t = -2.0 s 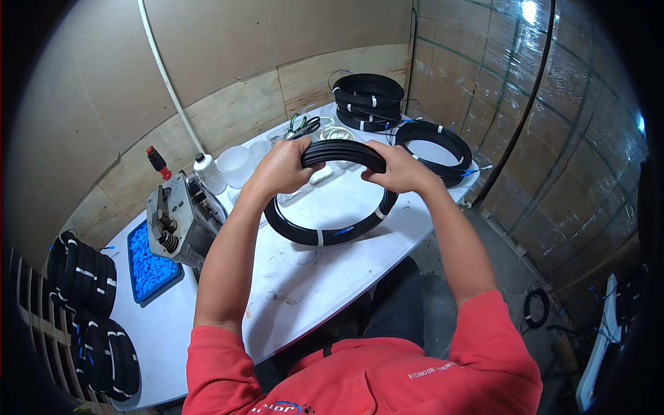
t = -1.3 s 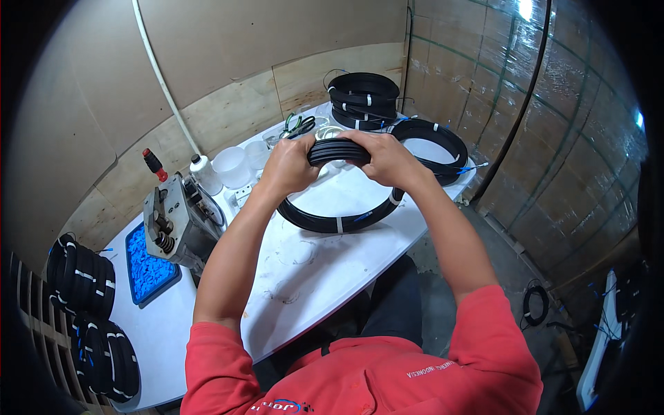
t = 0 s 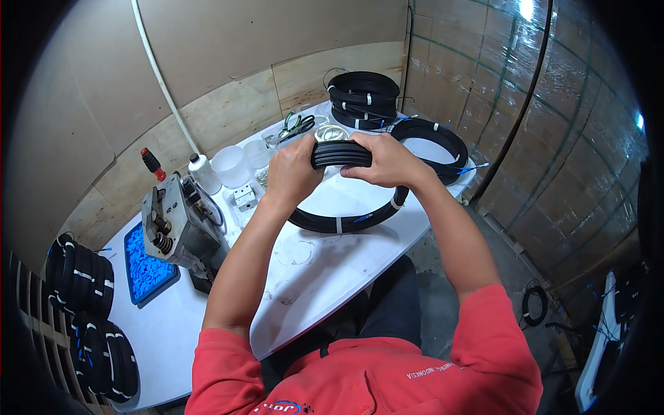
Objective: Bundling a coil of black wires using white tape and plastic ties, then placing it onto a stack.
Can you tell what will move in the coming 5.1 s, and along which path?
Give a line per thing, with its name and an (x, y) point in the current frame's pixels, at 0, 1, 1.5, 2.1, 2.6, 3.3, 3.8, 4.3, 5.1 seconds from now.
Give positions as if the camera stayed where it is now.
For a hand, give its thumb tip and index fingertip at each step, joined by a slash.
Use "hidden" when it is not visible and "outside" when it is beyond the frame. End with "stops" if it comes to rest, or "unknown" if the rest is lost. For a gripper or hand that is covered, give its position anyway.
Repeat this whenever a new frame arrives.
left hand: (318, 160)/(311, 148) (327, 168)/(311, 149) (319, 166)/(304, 150) (314, 158)/(303, 147) (314, 156)/(304, 146) (310, 159)/(306, 149) (322, 157)/(314, 149) (325, 154)/(319, 147) (307, 165)/(296, 163)
right hand: (344, 176)/(351, 156) (356, 166)/(349, 146) (360, 164)/(349, 141) (349, 162)/(344, 139) (361, 138)/(363, 138) (360, 142)/(357, 139) (353, 169)/(357, 154) (348, 159)/(341, 135) (353, 151)/(361, 140)

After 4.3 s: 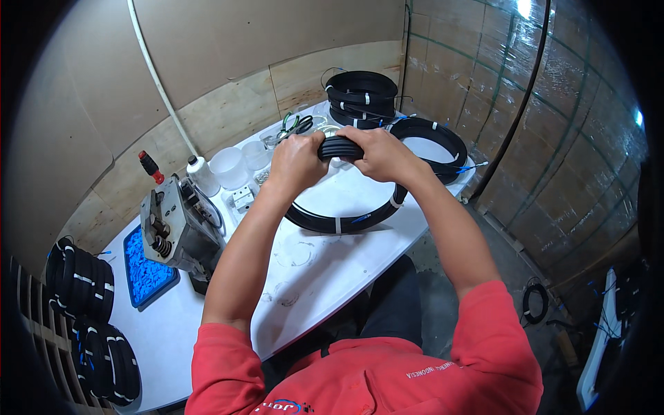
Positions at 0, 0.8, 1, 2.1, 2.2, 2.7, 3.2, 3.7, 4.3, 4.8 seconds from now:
left hand: (322, 155)/(317, 147) (305, 165)/(294, 164) (305, 165)/(295, 164) (316, 165)/(306, 145) (315, 159)/(308, 150) (323, 156)/(314, 151) (321, 154)/(314, 150) (323, 154)/(311, 152) (316, 152)/(309, 145) (312, 154)/(308, 147)
right hand: (346, 159)/(339, 135) (351, 151)/(359, 140) (352, 154)/(359, 144) (345, 159)/(338, 140) (345, 160)/(338, 140) (348, 151)/(340, 140) (352, 158)/(347, 145) (356, 157)/(352, 142) (345, 155)/(332, 136) (344, 155)/(342, 142)

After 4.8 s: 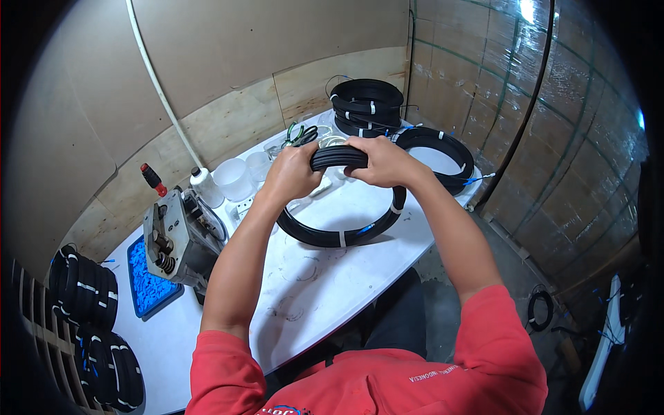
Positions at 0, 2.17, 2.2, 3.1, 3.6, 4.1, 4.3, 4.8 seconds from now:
black wire coil: (339, 196) (363, 201) (364, 201) (351, 203) (352, 203) (351, 203) (353, 202) (345, 199)
white tape roll: (333, 141) (347, 131) (347, 131) (332, 141) (339, 139) (334, 137) (337, 137) (322, 131)
left hand: (319, 168)/(315, 160) (370, 201)/(342, 151) (368, 196)/(340, 145) (345, 164)/(339, 166) (339, 162)/(335, 167) (335, 159)/(332, 161) (335, 157)/(331, 164) (332, 151)/(328, 158)
right hand: (352, 170)/(350, 157) (351, 147)/(349, 136) (351, 148)/(349, 136) (341, 115)/(337, 110) (342, 127)/(337, 113) (342, 127)/(335, 109) (350, 115)/(343, 106) (344, 154)/(337, 143)

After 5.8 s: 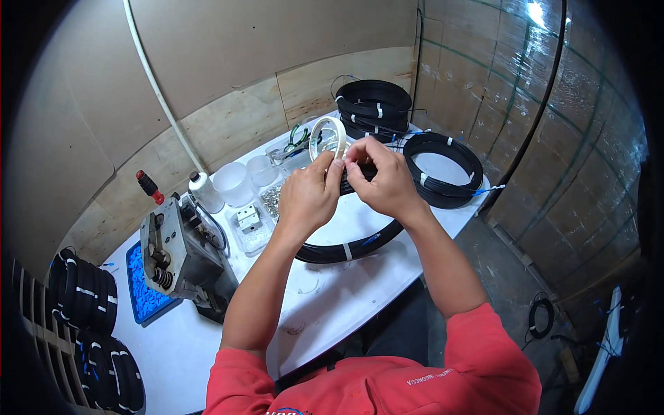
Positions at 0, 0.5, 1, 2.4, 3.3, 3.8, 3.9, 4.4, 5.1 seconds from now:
white tape roll: (328, 140) (329, 141) (326, 141) (321, 136) (345, 132) (339, 137) (339, 136) (385, 119) (364, 155)
left hand: (339, 162)/(333, 169) (340, 162)/(335, 170) (337, 161)/(332, 169) (328, 153)/(334, 148) (333, 156)/(323, 157) (329, 160)/(324, 157) (325, 158)/(320, 156) (328, 186)/(322, 172) (327, 183)/(340, 149)
right hand: (352, 167)/(347, 157) (353, 166)/(345, 156) (352, 165)/(348, 155) (333, 162)/(330, 146) (347, 159)/(342, 152) (357, 156)/(351, 145) (357, 157)/(353, 148) (380, 96)/(378, 90) (354, 130)/(365, 131)

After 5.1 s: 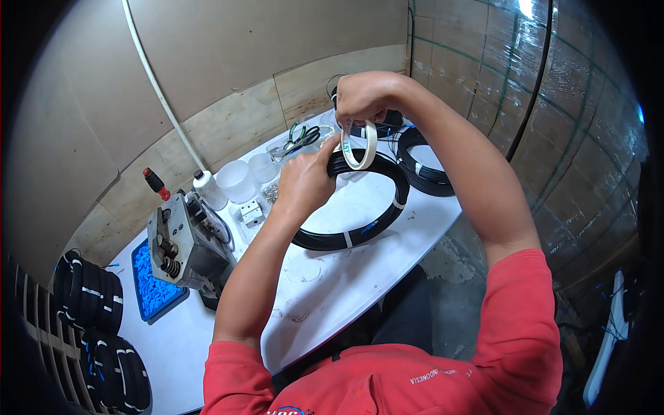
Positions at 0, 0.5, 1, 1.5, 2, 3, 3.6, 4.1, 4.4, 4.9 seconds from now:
white tape roll: (359, 144) (365, 153) (350, 198) (350, 213) (347, 213) (332, 147) (329, 150) (328, 124) (333, 119) (342, 198)
left hand: (326, 173)/(337, 140) (329, 171)/(340, 151) (332, 175)/(337, 152) (332, 174)/(336, 151) (331, 175)/(333, 153) (328, 178)/(319, 166) stops
right hand: (348, 121)/(359, 123) (352, 131)/(362, 133) (352, 185)/(357, 192) (347, 181)/(343, 185) (345, 181)/(337, 193) (367, 175)/(369, 174) (329, 150)/(326, 145) (328, 129)/(335, 122) (337, 138)/(350, 127) (361, 239)/(369, 222)

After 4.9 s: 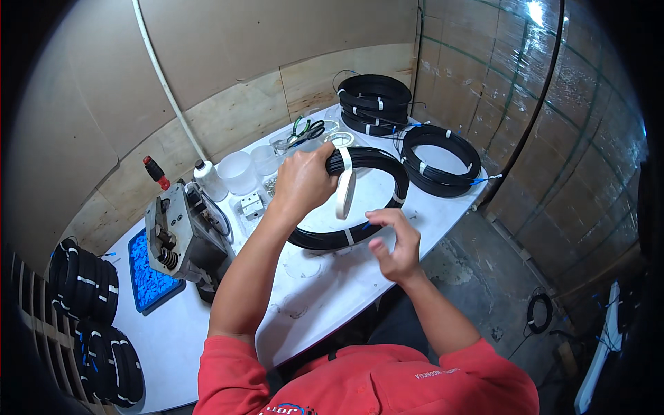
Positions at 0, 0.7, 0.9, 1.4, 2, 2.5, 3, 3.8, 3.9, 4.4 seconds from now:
black wire coil: (345, 198) (347, 198) (350, 198) (349, 198) (349, 199) (342, 197) (341, 196) (358, 212) (359, 211) (353, 200)
white tape roll: (345, 194) (349, 194) (355, 194) (354, 195) (356, 195) (355, 191) (362, 191) (349, 138) stops
left hand: (334, 172)/(327, 161) (342, 173)/(340, 150) (341, 173)/(339, 153) (339, 172)/(336, 154) (341, 172)/(334, 158) (336, 171)/(332, 157) (353, 170)/(323, 160) (326, 221)/(324, 212) (326, 223)/(324, 213) (320, 194)/(316, 184)
right hand: (364, 236)/(372, 219) (348, 177)/(344, 185) (351, 171)/(347, 184) (354, 174)/(350, 195) (353, 172)/(350, 193) (345, 171)/(350, 189) (363, 196)/(364, 195) (353, 153)/(351, 149) (350, 157)/(348, 153) (369, 144)/(365, 139)

